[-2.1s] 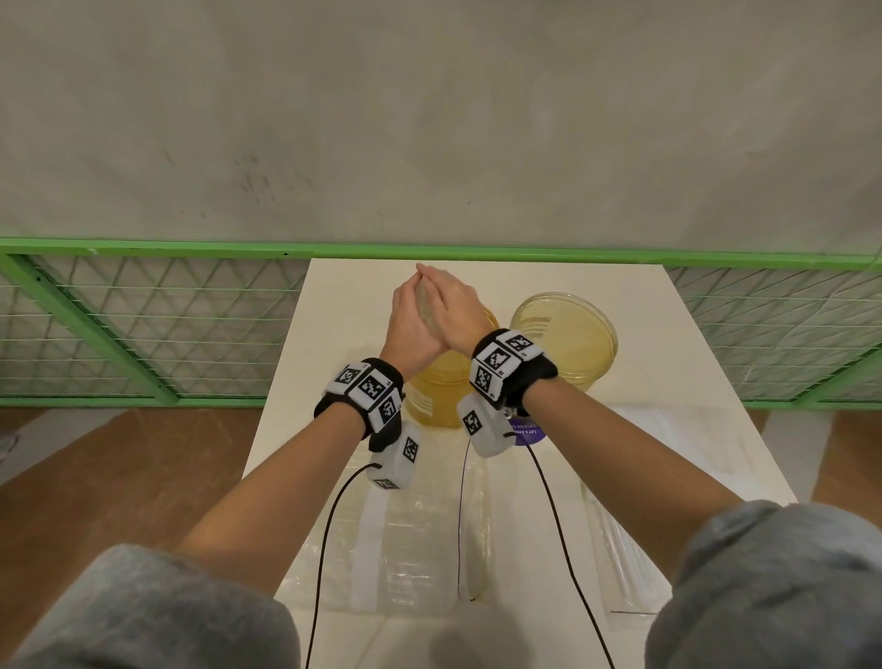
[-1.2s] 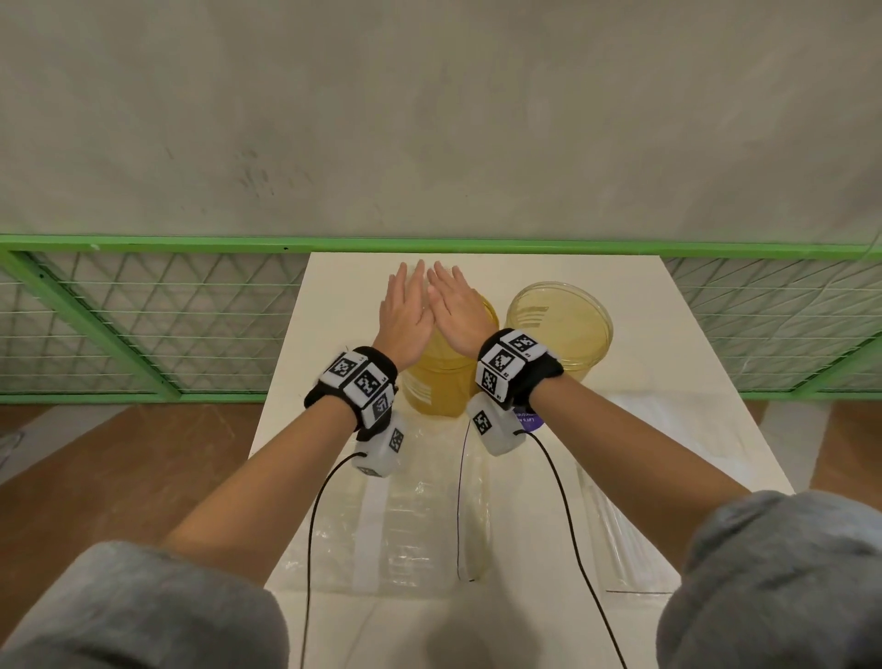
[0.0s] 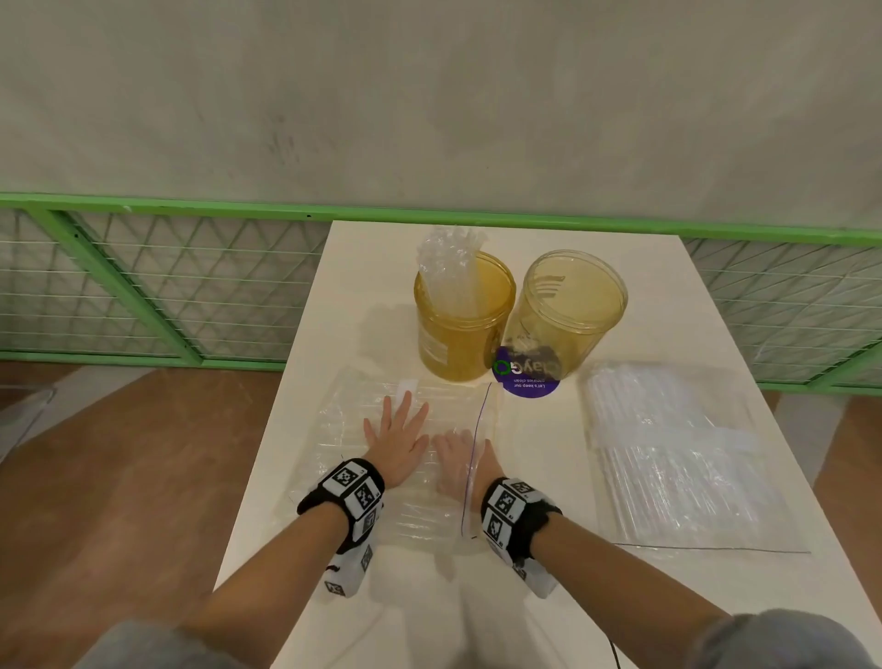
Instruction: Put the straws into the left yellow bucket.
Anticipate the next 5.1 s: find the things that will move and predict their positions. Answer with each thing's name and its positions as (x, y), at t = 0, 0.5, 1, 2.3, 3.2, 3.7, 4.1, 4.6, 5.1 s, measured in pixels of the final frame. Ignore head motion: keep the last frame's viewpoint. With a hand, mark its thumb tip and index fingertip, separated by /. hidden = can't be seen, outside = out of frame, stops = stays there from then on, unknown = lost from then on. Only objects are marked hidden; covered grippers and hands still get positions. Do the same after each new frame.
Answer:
bundle of clear wrapped straws: (425, 459) (437, 448) (491, 431) (453, 325) (480, 365) (520, 309) (558, 267) (510, 302) (549, 233)
left hand: (427, 433)/(427, 402) (431, 479)/(427, 410) (427, 482)/(434, 418) (486, 342)/(478, 333) (486, 389)/(480, 363) (524, 380)/(517, 370) (462, 342)/(483, 336) (474, 325)/(502, 331) (416, 300)/(408, 295)
right hand: (436, 474)/(441, 437) (479, 450)/(480, 428) (540, 417)/(522, 402) (463, 372)/(487, 311) (449, 366)/(483, 322) (484, 295)/(513, 276) (519, 259)/(531, 249) (471, 293)/(478, 291) (513, 225)/(523, 224)

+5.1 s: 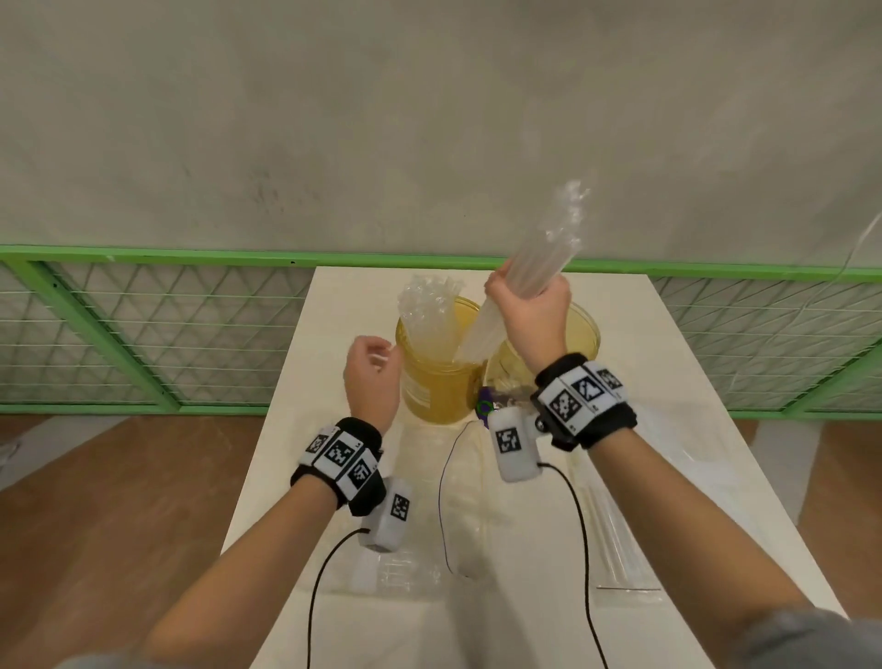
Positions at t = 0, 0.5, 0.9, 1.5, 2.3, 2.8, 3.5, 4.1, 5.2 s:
bundle of clear wrapped straws: (521, 283) (470, 302) (461, 315) (461, 315) (461, 315) hidden hidden hidden hidden
bundle of clear wrapped straws: hidden hidden hidden hidden hidden hidden hidden (400, 464) (417, 501)
left hand: (397, 347)/(389, 343) (456, 343)/(393, 287) (432, 287)/(402, 271) (437, 303)/(432, 272) (374, 418)/(389, 407) (388, 452)/(380, 426) (379, 437)/(389, 427) (381, 446)/(388, 449) (430, 533)/(419, 455)
right hand: (487, 277)/(497, 275) (440, 310)/(453, 300) (454, 268)/(465, 242) (441, 289)/(439, 260) (461, 468)/(462, 480) (427, 466)/(425, 426) unknown

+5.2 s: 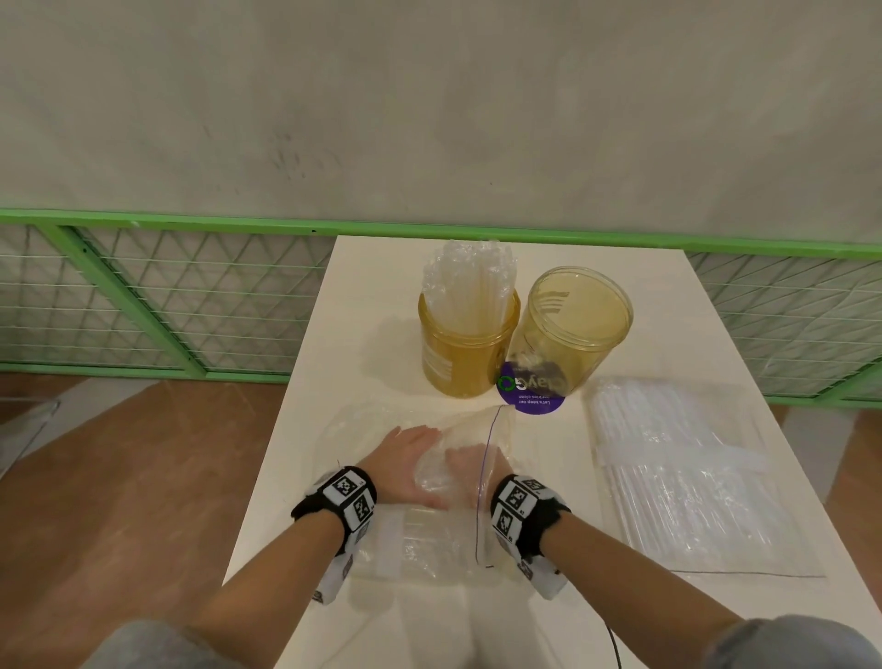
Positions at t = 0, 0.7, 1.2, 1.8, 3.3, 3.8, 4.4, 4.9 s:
bundle of clear wrapped straws: (436, 472) (552, 401) (468, 338) (469, 370) (533, 329) (522, 331) (511, 229) (494, 232)
left hand: (448, 504)/(439, 428) (444, 498)/(434, 431) (512, 368)/(494, 347) (482, 389)/(474, 357) (473, 345)/(485, 369) (502, 356)/(513, 377) (499, 269)/(473, 203) (533, 243)/(473, 168)
right hand: (453, 479)/(454, 463) (584, 455)/(582, 437) (463, 407)/(475, 366) (437, 368)/(457, 299) (493, 362)/(509, 330) (479, 354)/(505, 328) (468, 251)/(499, 219) (469, 268)/(474, 239)

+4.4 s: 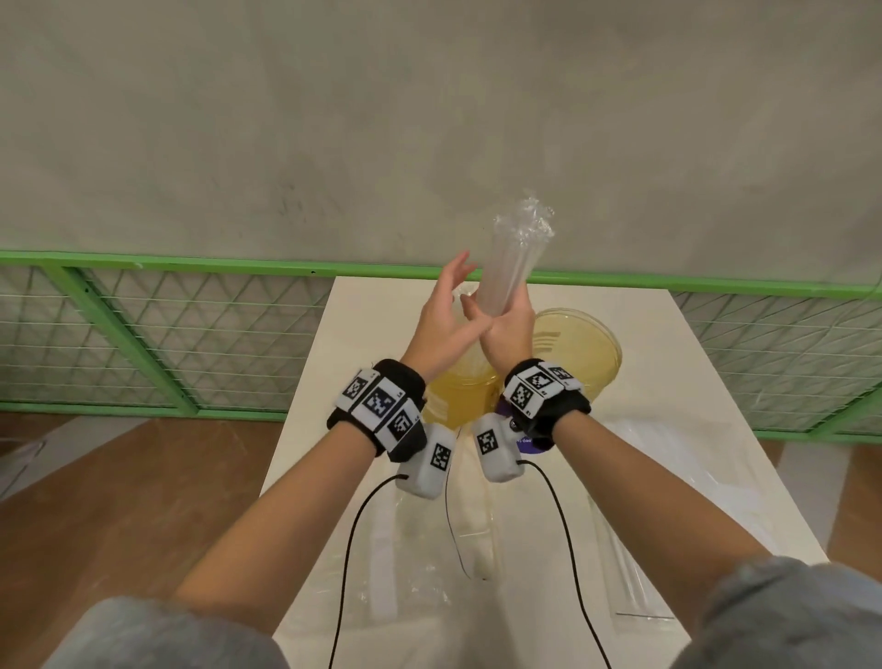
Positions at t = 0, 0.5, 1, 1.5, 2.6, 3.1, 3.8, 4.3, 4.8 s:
bundle of clear wrapped straws: (503, 276) (487, 278) (472, 300) hidden hidden hidden hidden hidden hidden
bundle of clear wrapped straws: hidden hidden hidden hidden hidden hidden (415, 565) (419, 556) (466, 536)
left hand: (492, 314)/(467, 253) (523, 290)/(466, 222) (483, 282)/(489, 273) (485, 295)/(493, 287) (449, 311)/(442, 294) (426, 327)/(417, 297) (417, 507)/(425, 478) stops
right hand: (463, 296)/(491, 267) (463, 312)/(468, 284) (447, 315)/(473, 288) (482, 307)/(488, 266) (468, 315)/(466, 300) (476, 362)/(470, 337) (441, 594)/(443, 547) (442, 576)/(450, 548) (515, 529)/(509, 506)

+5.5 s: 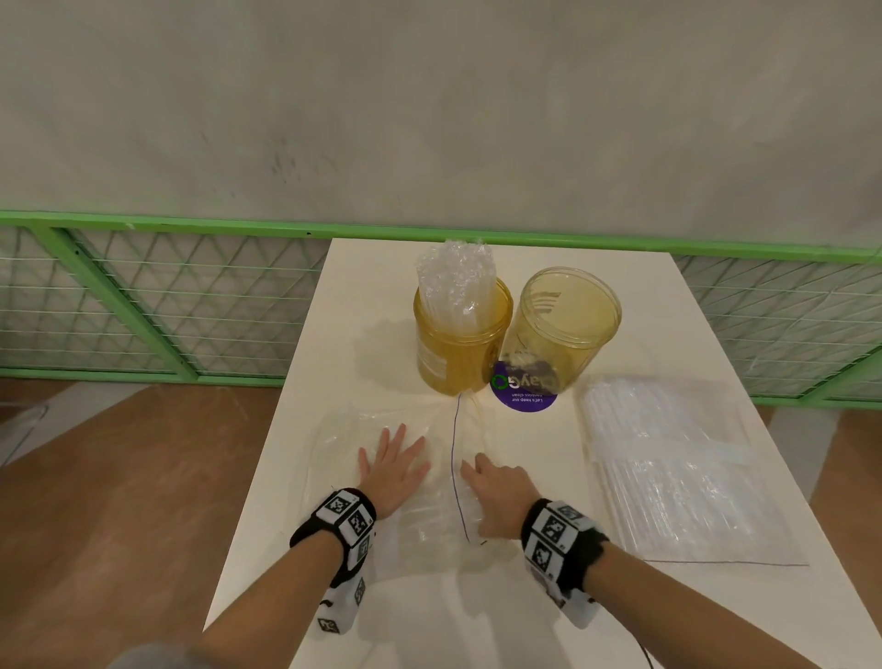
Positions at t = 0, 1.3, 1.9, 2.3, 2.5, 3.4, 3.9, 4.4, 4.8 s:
bundle of clear wrapped straws: (440, 499) (446, 515) (446, 515) (450, 512) (445, 513) (542, 403) (474, 337) (464, 410) (474, 409)
left hand: (426, 461)/(423, 437) (425, 466)/(425, 436) (431, 470)/(424, 435) (432, 472)/(423, 436) (429, 473)/(423, 435) (412, 490)/(409, 454) (484, 390)/(449, 333) (493, 415)/(450, 357) (484, 443)/(478, 407)
right hand: (483, 520)/(468, 473) (488, 531)/(473, 493) (460, 540)/(469, 496) (451, 540)/(452, 492) (452, 542)/(458, 499) (573, 434)/(557, 394) (452, 396)/(470, 362) (440, 485)/(467, 434) (436, 437)/(473, 355)

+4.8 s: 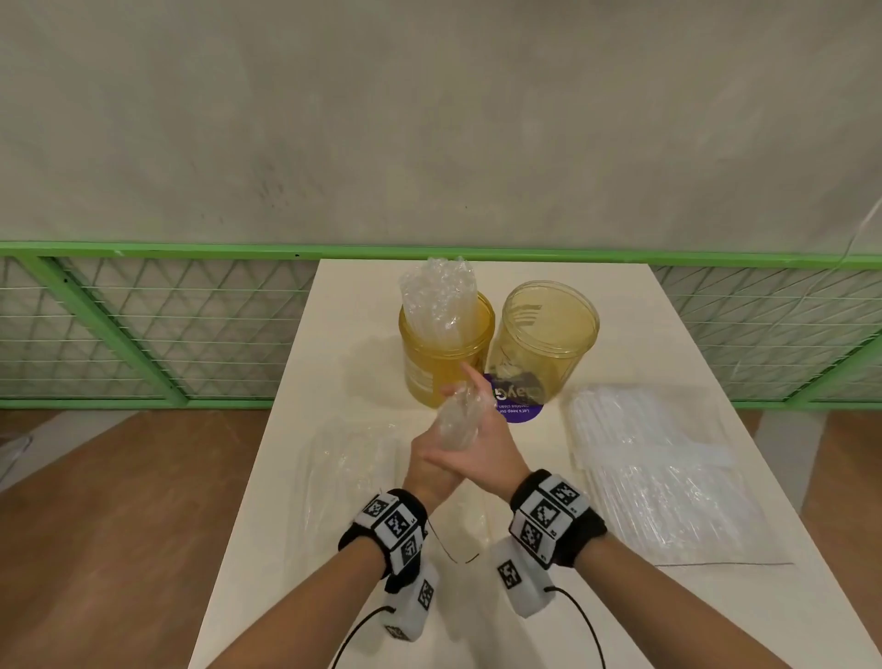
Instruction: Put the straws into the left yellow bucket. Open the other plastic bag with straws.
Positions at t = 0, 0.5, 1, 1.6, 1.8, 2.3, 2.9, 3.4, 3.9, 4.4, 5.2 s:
bundle of clear wrapped straws: (459, 421) (482, 401) (467, 396) (489, 360) (520, 350) (511, 328) (495, 253) (468, 280) hidden hidden hidden
left hand: (471, 454)/(464, 419) (456, 520)/(423, 447) (453, 520)/(424, 460) (512, 418)/(490, 369) (470, 433)/(473, 407) (463, 365)/(479, 379) (471, 336)/(407, 271) (483, 276)/(478, 236) (443, 245)/(445, 246) (443, 267)/(434, 268) (457, 394)/(446, 360)
right hand: (422, 449)/(456, 368) (454, 410)/(474, 370) (442, 409)/(454, 374) (448, 366)/(481, 327) (487, 331)/(507, 308) (478, 301)/(498, 287) (468, 251)/(488, 234) (441, 303)/(459, 292) (454, 261)/(452, 248) (449, 284)/(446, 262) (573, 458)/(557, 427)

